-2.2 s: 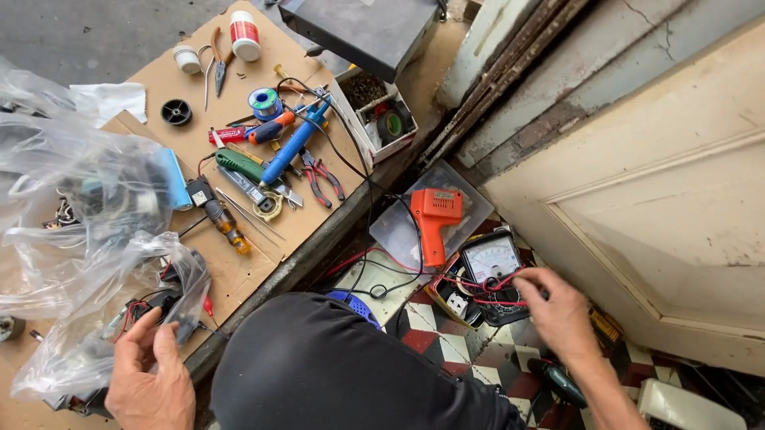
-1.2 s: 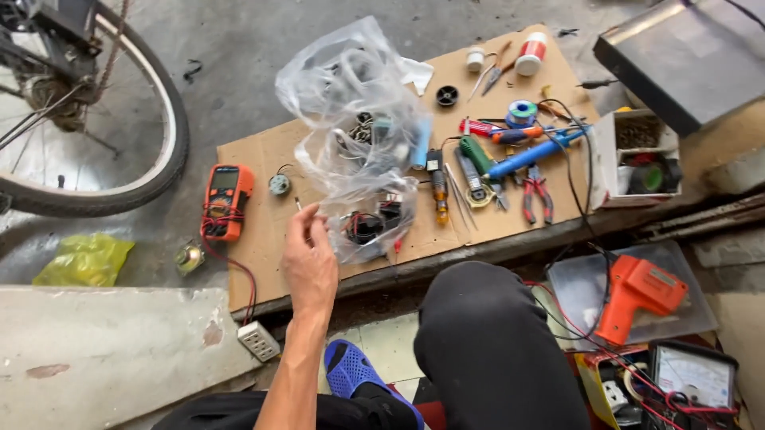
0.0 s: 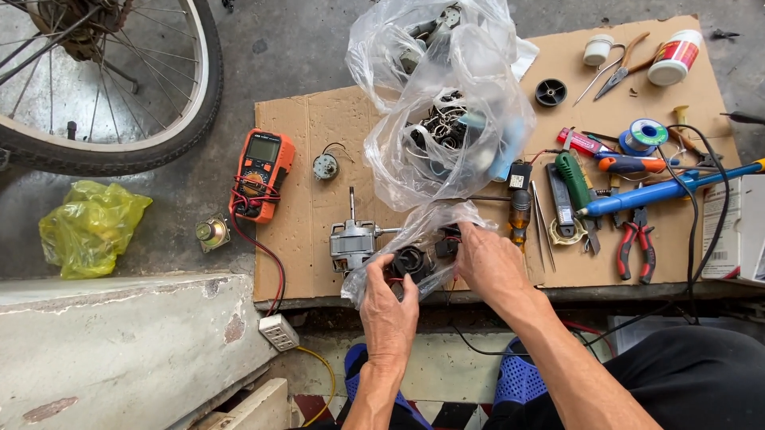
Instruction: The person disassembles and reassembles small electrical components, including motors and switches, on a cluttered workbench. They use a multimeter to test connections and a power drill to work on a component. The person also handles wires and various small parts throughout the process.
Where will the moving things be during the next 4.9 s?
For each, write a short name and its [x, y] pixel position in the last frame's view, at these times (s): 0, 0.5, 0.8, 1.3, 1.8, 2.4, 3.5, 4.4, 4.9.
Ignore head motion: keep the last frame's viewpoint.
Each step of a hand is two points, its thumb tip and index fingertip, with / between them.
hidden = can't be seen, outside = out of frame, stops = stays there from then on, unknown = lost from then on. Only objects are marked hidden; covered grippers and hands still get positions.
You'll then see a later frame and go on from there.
clear plastic bag of black electrical parts: [421, 251] [414, 262] [417, 270] [418, 267] [415, 263] [378, 398] stops
small black round switch: hidden hidden hidden hidden hidden [429, 294] [470, 262] [410, 323] [406, 313]
small cream-colored sleeve: hidden hidden hidden hidden hidden [412, 300] hidden [245, 242] [245, 242]
left hand: [407, 279]/[392, 260] [415, 280]/[403, 266] [412, 283]/[412, 257] [418, 286]/[406, 276] [414, 291]/[404, 284] [408, 281]/[421, 272] [278, 244]/[244, 211] [420, 339]/[419, 320] [406, 337]/[396, 329]
right hand: [461, 251]/[462, 236] [460, 260]/[461, 261] [478, 258]/[484, 267] [427, 257]/[430, 257] [412, 252]/[416, 259] [425, 291]/[424, 299] [483, 247]/[449, 248] [419, 319]/[414, 296] [428, 305]/[419, 297]

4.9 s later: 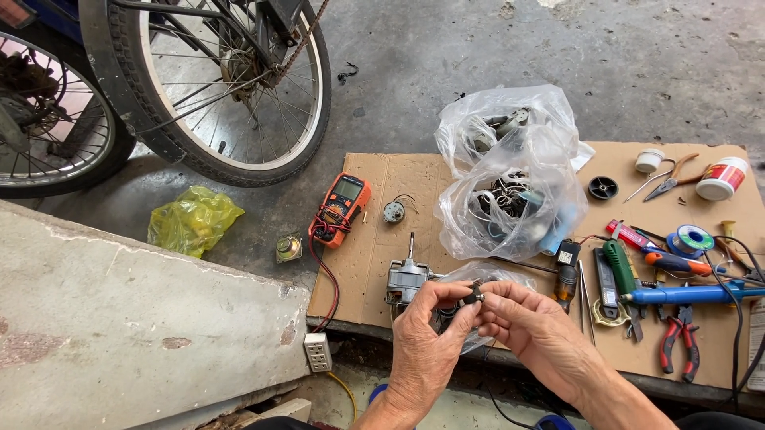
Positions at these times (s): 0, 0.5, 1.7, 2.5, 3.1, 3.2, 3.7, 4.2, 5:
left hand: [476, 304]/[470, 296] [487, 311]/[479, 280] [481, 310]/[479, 290] [484, 314]/[481, 289] [480, 313]/[477, 291] [475, 312]/[478, 290] [466, 300]/[478, 289] [464, 295]/[464, 284] [475, 300]/[472, 282]
right hand: [489, 297]/[481, 292] [500, 295]/[497, 283] [500, 291]/[490, 291] [496, 298]/[483, 290] [499, 296]/[492, 288] [498, 297]/[494, 288] [496, 298]/[484, 290] [483, 303]/[480, 308] [480, 306]/[473, 310]

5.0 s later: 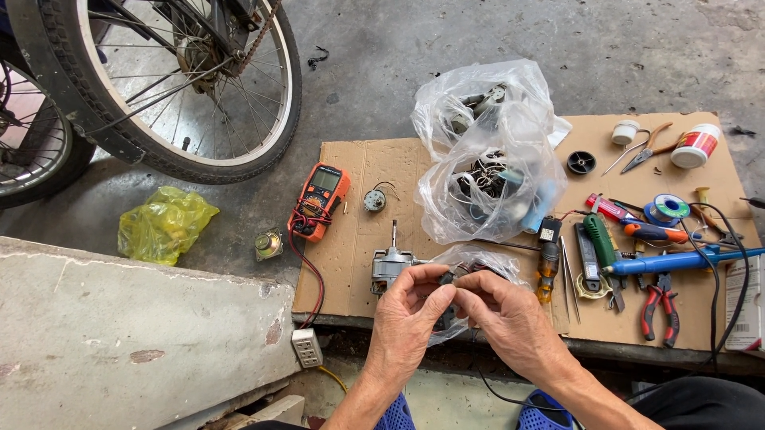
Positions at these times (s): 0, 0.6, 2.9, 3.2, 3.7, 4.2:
small black round switch: [448, 282] [434, 268] [506, 336] [442, 326] [409, 312] [416, 320]
yellow and black cordless drill: hidden hidden hidden outside [589, 391] [590, 387]
left hand: [451, 289]/[448, 271] [422, 265]/[429, 251] [498, 346]/[501, 310] [435, 332]/[433, 310] [402, 316]/[399, 299] [402, 319]/[406, 303]
right hand: [458, 294]/[452, 298] [657, 235]/[642, 216] outside outside/[592, 421] [546, 404]/[524, 408] [548, 400]/[521, 402]

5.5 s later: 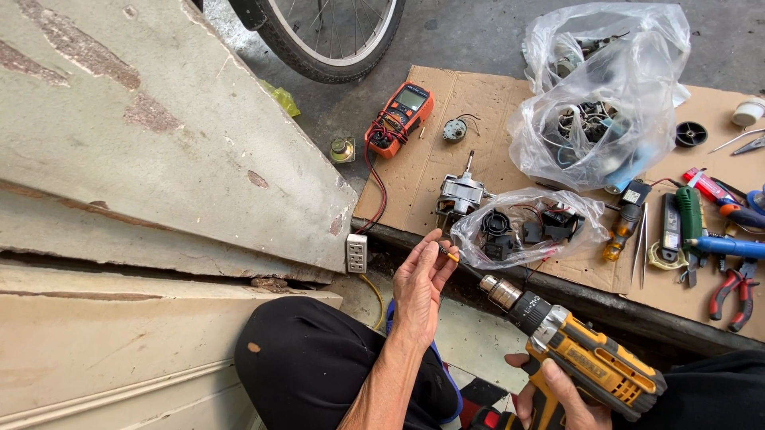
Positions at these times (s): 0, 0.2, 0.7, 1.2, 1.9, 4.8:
yellow and black cordless drill: [586, 356] [581, 357] [578, 363] [576, 366] [578, 365] outside
left hand: [433, 246]/[439, 233] [431, 245]/[436, 235] [433, 244]/[443, 232] [433, 246]/[443, 236] [433, 246]/[442, 238] outside
right hand: [546, 354]/[525, 346] [536, 355]/[528, 341] [534, 371]/[531, 338] [530, 370]/[521, 350] [533, 371]/[524, 352] outside

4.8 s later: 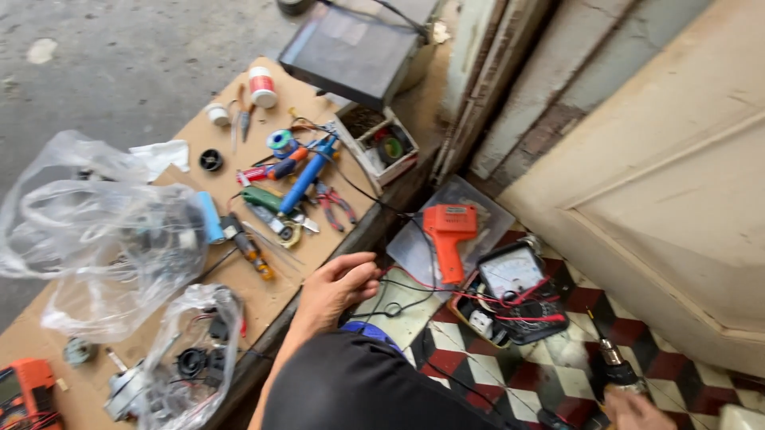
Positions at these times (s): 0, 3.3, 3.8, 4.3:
yellow and black cordless drill: [629, 397] [621, 359] stops
black analog multimeter with red leads: [522, 293] [522, 293] [509, 278] [511, 276]
left hand: [370, 266]/[372, 257] [127, 357]/[135, 335] [135, 360]/[141, 341] [131, 359]/[138, 336]
right hand: [590, 369]/[588, 372] [493, 279]/[532, 245] [477, 294]/[530, 250] [484, 299]/[528, 247]

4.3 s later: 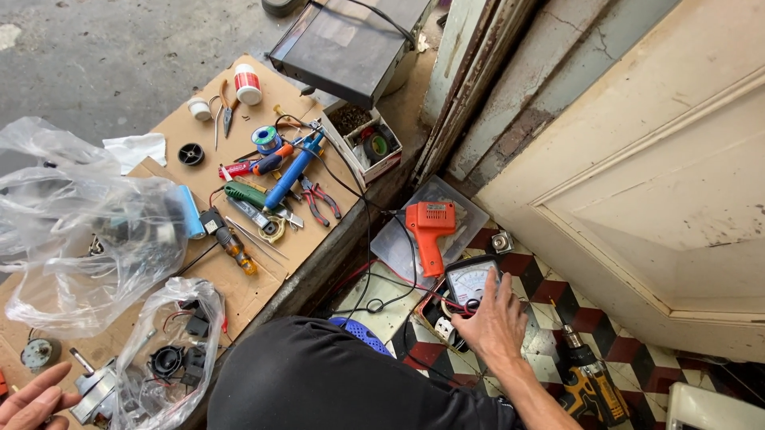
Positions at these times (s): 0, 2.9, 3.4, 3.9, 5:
black analog multimeter with red leads: [478, 295] [426, 215] stops
cream-rimmed magnifying glass: hidden [445, 308] [498, 271] [504, 284] [100, 341]
right hand: [452, 318]/[495, 266] [460, 313]/[453, 312] [480, 287]/[480, 286] [479, 302]/[474, 298] [99, 383]/[126, 384]

